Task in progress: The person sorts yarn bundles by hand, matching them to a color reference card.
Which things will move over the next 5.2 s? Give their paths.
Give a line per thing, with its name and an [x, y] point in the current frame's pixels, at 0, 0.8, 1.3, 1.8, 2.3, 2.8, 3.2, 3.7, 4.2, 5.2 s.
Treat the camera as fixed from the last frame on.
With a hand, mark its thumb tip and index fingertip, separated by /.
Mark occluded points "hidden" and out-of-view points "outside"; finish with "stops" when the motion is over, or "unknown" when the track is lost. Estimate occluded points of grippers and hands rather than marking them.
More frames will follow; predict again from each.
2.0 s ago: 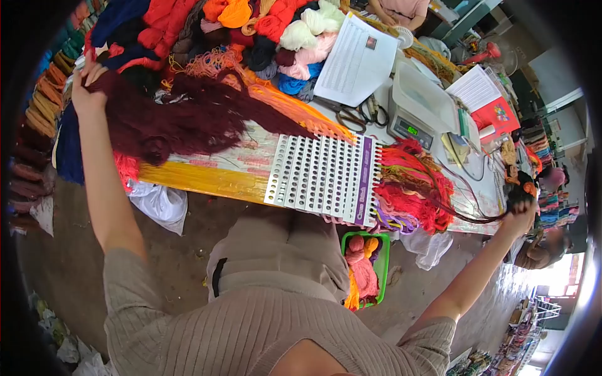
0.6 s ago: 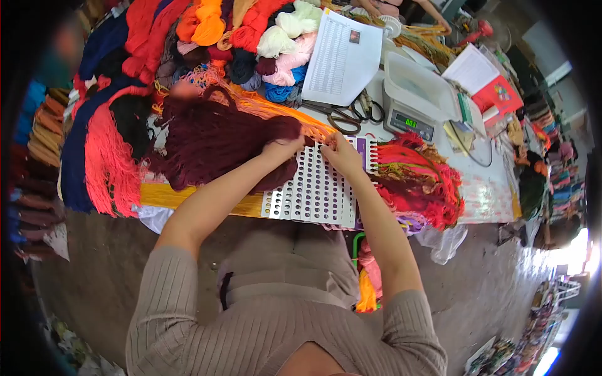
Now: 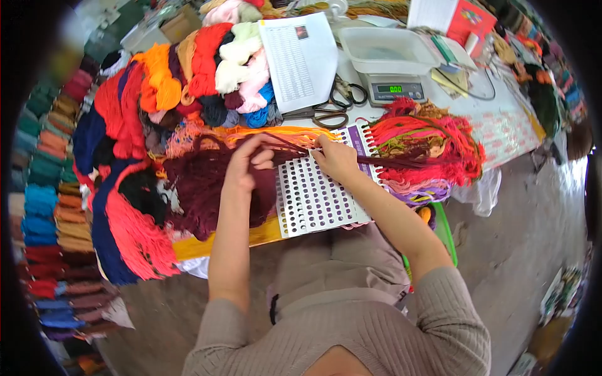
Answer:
maroon yarn bundle: [212, 188] [210, 180] [226, 180] [228, 181] [225, 178] [195, 171] [224, 180] [220, 184] stops
thin bunch of maroon strands: [315, 152] [267, 137] [312, 149] [306, 155] [302, 151] hidden hidden hidden hidden hidden
left hand: [260, 137]/[267, 140] [204, 135]/[218, 132] [295, 148]/[280, 122] [297, 149]/[282, 123] [276, 137]/[271, 116] [168, 127]/[158, 107] [301, 152]/[319, 144] [274, 158]/[297, 152] [266, 160]/[290, 154] [289, 170]/[313, 165]
right hand: [316, 151]/[322, 144] [314, 157]/[314, 148] [325, 149]/[330, 143] [312, 161]/[319, 147] [313, 159]/[320, 147] [311, 153]/[318, 147] [306, 172]/[305, 170] [326, 176]/[322, 183] [331, 175]/[327, 187] [301, 185]/[302, 185]

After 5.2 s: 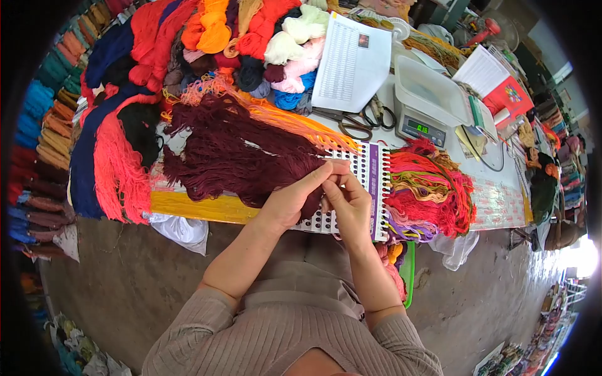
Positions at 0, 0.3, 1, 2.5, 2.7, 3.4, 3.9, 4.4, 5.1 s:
thin bunch of maroon strands: [336, 176] [336, 175] [341, 170] [328, 189] [348, 166] [342, 176] [341, 173] [404, 160] [358, 153]
left hand: [323, 165]/[345, 169] [318, 158]/[343, 166] [311, 154]/[335, 162] [301, 150]/[322, 173] [291, 148]/[321, 170] [311, 157]/[336, 164] [307, 154]/[328, 160] [182, 118]/[181, 130] [307, 134]/[315, 137]
right hand: [327, 183]/[326, 184] [339, 182]/[330, 180] [347, 178]/[340, 180] [337, 206]/[324, 217] [377, 170]/[367, 174] [348, 183]/[337, 187] [357, 178]/[343, 182] [501, 183]/[494, 177] [365, 159]/[368, 146]

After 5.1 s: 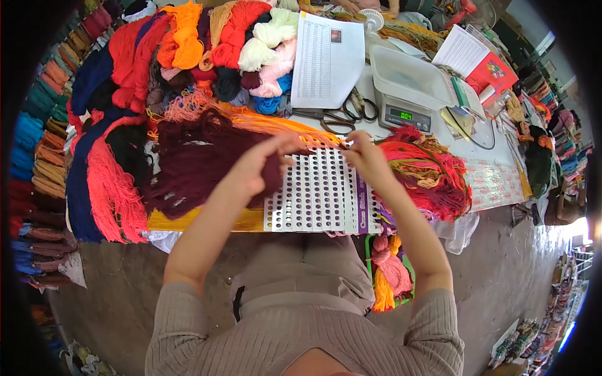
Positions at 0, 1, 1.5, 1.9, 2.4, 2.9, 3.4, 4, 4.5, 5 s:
maroon yarn bundle: [212, 164] [223, 161] [219, 161] [231, 158] [219, 153] [226, 159] [228, 162] [215, 151] [207, 150] [227, 158]
thin bunch of maroon strands: [339, 148] [324, 149] [319, 149] [326, 146] [307, 135] [327, 150] [317, 151] hidden hidden hidden
left hand: [285, 136]/[294, 137] [313, 152]/[306, 164] [302, 134]/[303, 145] [319, 157]/[319, 168] [264, 107]/[275, 111] [309, 149]/[310, 124] [303, 145]/[307, 126] [261, 106]/[263, 100] [256, 109]/[264, 105] [298, 138]/[322, 145]
right hand: [347, 153]/[350, 140] [326, 156]/[332, 148] [325, 153]/[333, 146] [335, 148]/[337, 141] [322, 160]/[328, 152] [341, 151]/[344, 149] [322, 161]/[331, 148] [323, 161]/[329, 146] [325, 146]/[324, 144] [327, 165]/[325, 170]

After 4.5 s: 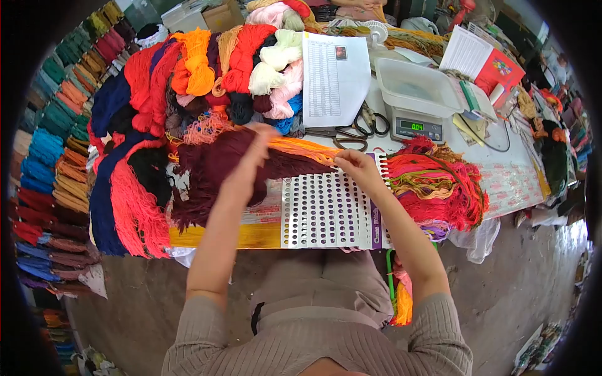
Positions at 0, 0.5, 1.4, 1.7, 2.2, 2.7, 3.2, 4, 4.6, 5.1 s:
maroon yarn bundle: [221, 174] [239, 181] [234, 182] [232, 182] [233, 183] [239, 182] [235, 184] stops
left hand: [264, 134]/[272, 130] [304, 159]/[328, 164] [294, 159]/[316, 168] [290, 157]/[314, 162] [293, 162]/[320, 179] [308, 164]/[334, 164] [300, 163]/[320, 166] [292, 158]/[311, 160] [309, 170]/[339, 170] [303, 167]/[334, 170]
right hand: [335, 165]/[334, 162] [334, 184]/[332, 188] [349, 181]/[342, 195] [346, 185]/[340, 199] [365, 180]/[356, 190] [329, 188]/[328, 190] [346, 184]/[338, 195] [346, 186]/[339, 197] [327, 191]/[324, 191] [345, 186]/[338, 188]

